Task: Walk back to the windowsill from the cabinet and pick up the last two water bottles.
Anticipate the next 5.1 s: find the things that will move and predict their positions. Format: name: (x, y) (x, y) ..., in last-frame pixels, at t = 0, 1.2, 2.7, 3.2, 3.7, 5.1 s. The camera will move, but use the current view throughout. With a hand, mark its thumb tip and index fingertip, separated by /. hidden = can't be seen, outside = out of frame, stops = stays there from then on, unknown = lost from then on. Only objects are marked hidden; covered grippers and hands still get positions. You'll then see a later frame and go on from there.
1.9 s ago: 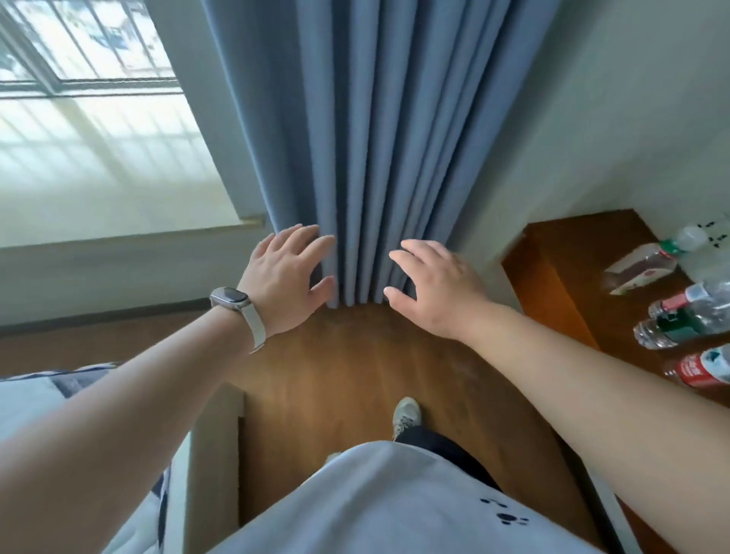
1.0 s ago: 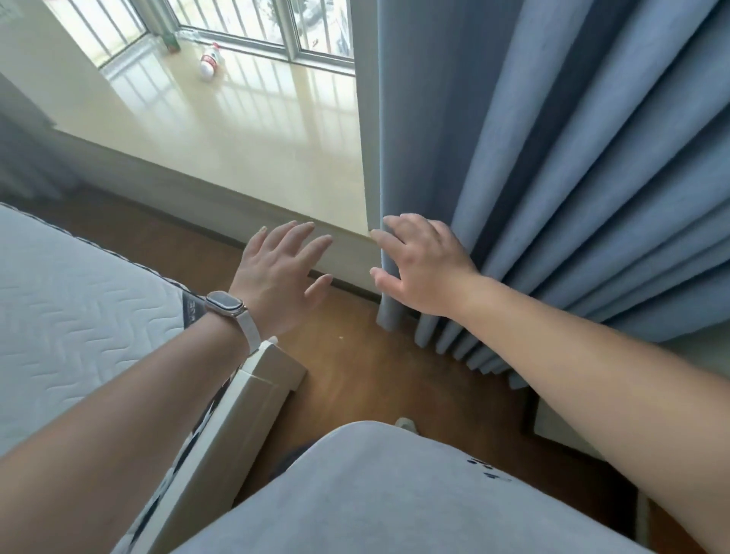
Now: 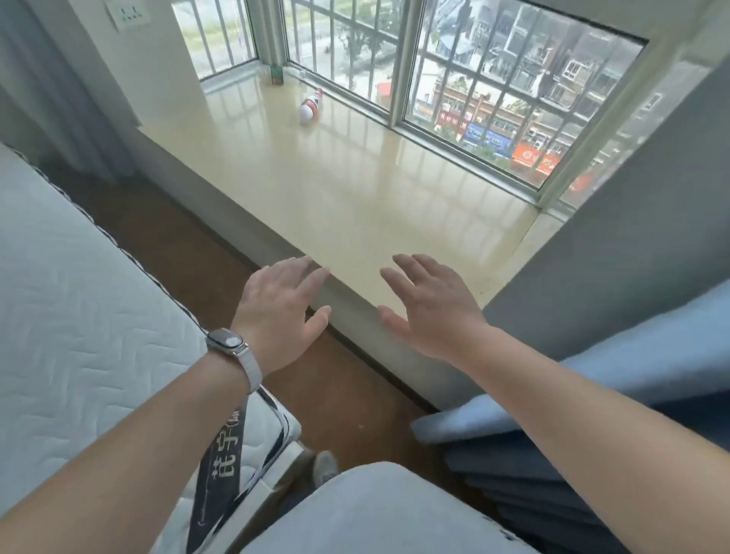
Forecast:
left hand: (326, 308)/(321, 276) (271, 124)/(263, 105) (84, 61)/(75, 42) (88, 35)/(83, 20) outside (268, 72)/(279, 67)
right hand: (379, 304)/(383, 266) (302, 129)/(303, 116) (139, 53)/(145, 40) (140, 39)/(146, 29) (180, 16)/(188, 10) (295, 87)/(308, 87)

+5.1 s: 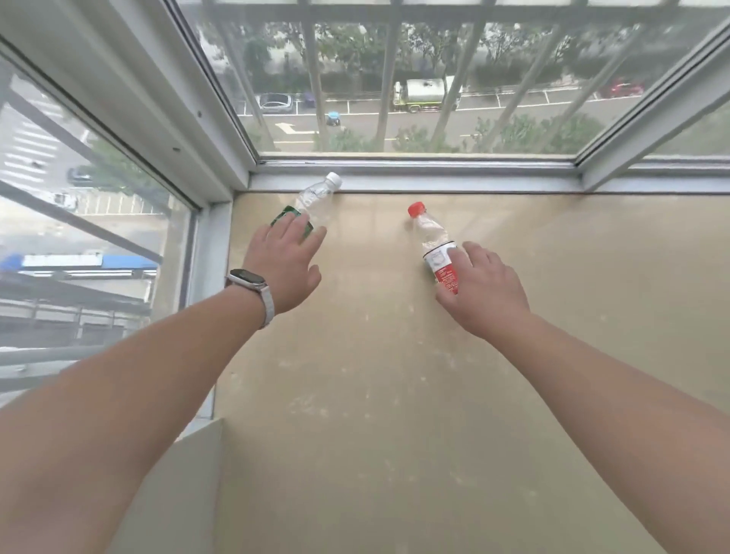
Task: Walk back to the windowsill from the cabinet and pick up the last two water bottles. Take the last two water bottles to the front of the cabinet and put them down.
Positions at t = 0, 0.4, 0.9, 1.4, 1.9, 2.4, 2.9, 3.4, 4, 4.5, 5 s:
green-label water bottle: (301, 210) (304, 205) (302, 218) (340, 255) (422, 364) outside hidden hidden hidden hidden hidden
red-label water bottle: (439, 251) (439, 255) (432, 265) (470, 287) outside hidden hidden hidden hidden hidden hidden
left hand: (311, 269)/(316, 231) (300, 239)/(297, 211) (298, 244)/(287, 203) (346, 288)/(321, 222) (457, 464)/(415, 327) unknown
right hand: (444, 284)/(453, 254) (434, 263)/(449, 252) (424, 277)/(438, 265) (458, 302)/(476, 283) outside unknown

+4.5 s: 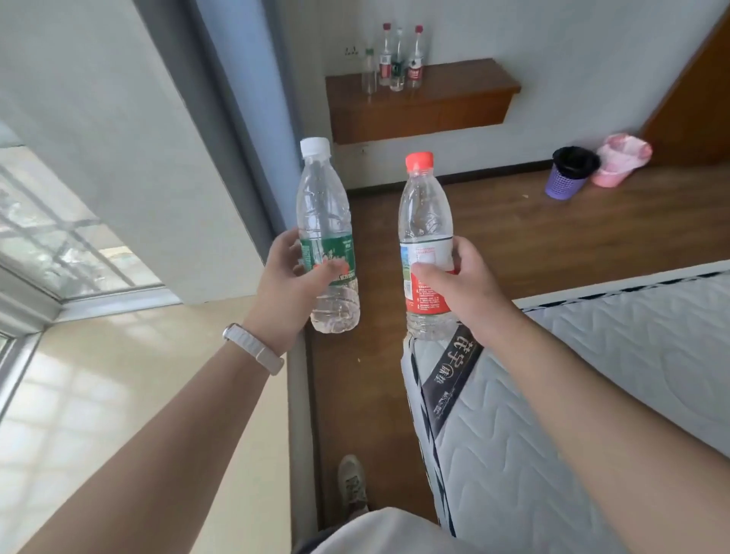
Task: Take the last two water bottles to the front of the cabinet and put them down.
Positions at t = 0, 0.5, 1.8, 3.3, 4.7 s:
green-label water bottle: (326, 238) (270, 166) (367, 35) (417, 8) outside
red-label water bottle: (425, 248) (356, 175) (416, 58) (451, 18) outside
left hand: (342, 264)/(316, 235) (294, 195)/(279, 175) (375, 60)/(365, 56) (420, 28)/(416, 25) (477, 1)/(470, 2)
right hand: (412, 265)/(427, 240) (348, 190)/(365, 173) (407, 67)/(421, 63) (446, 27)/(456, 29) outside

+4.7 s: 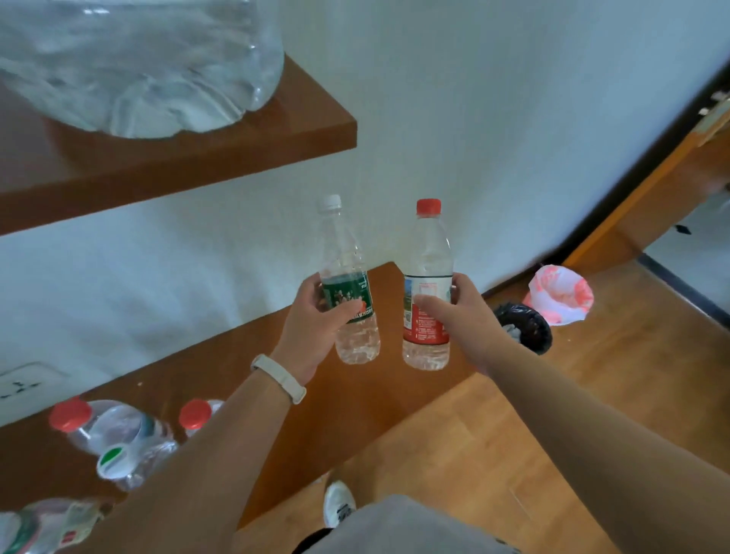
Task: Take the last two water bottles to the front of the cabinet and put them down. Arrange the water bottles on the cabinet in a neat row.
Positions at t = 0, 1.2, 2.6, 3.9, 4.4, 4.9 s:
green-label water bottle: (347, 283) (315, 266) (308, 281) stops
red-label water bottle: (427, 288) (376, 244) (353, 263) stops
left hand: (364, 303)/(339, 277) (333, 280)/(301, 259) (331, 292)/(301, 278) (332, 368)/(302, 355) (319, 488)/(276, 472) outside
right hand: (416, 295)/(432, 277) (371, 259)/(377, 236) (354, 287)/(356, 256) (365, 333)/(339, 317) (348, 418)/(311, 397) (367, 535)/(321, 496)

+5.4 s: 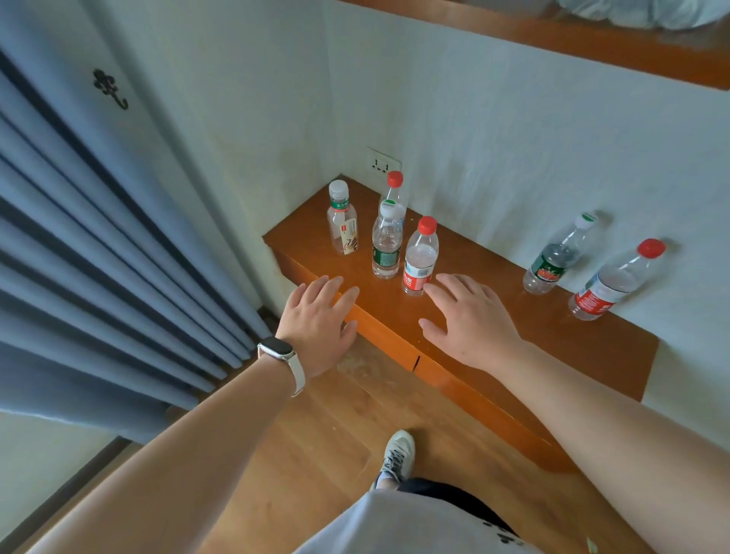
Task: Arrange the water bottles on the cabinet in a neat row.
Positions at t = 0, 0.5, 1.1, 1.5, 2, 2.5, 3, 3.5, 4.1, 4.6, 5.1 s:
green-label water bottle: (387, 241) (387, 241) (387, 241) (389, 234) (436, 228) (483, 210) stops
red-label water bottle: (420, 258) (420, 258) (420, 255) (425, 254) (498, 244) (517, 240) (513, 230) stops
left hand: (357, 316)/(355, 283) (365, 246)/(355, 227) (388, 233)/(367, 219) (403, 241)/(385, 219) (447, 235)/(438, 216) (493, 217)/(487, 200) (492, 211)/(486, 193) (488, 217)/(477, 191) (452, 225)/(454, 206) (375, 228)/(374, 211) (337, 212)/(320, 195)
right hand: (421, 317)/(428, 287) (425, 259)/(442, 228) (408, 251)/(429, 226) (411, 246)/(424, 234) (486, 233)/(507, 225) (511, 226)/(528, 226) (503, 217)/(534, 213) (502, 221)/(549, 216) (465, 231)/(482, 214) (403, 227)/(411, 205) (383, 213)/(400, 185)

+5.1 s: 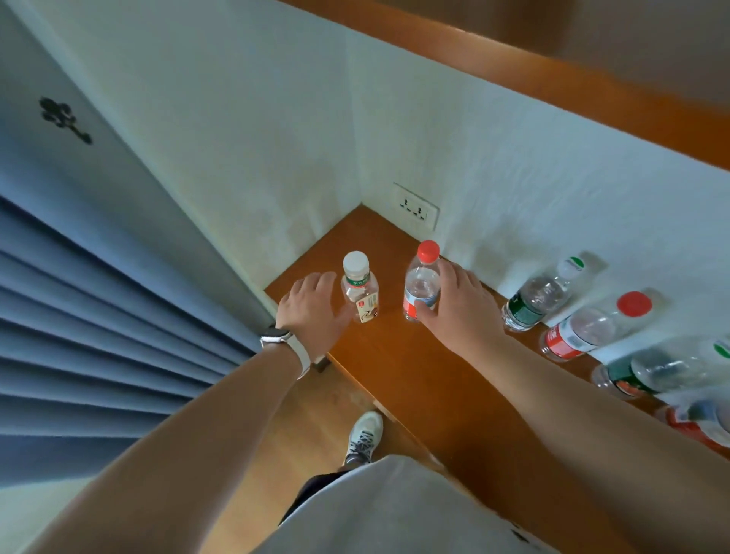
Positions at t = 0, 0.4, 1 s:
white-capped tea bottle: (360, 289) (362, 283) (421, 253)
red-label water bottle: (422, 283) (424, 286) (474, 272)
left hand: (353, 298)/(332, 268) (372, 281)/(353, 260) (428, 252)/(424, 233)
right hand: (414, 303)/(439, 262) (409, 281)/(430, 266) (462, 259)/(487, 251)

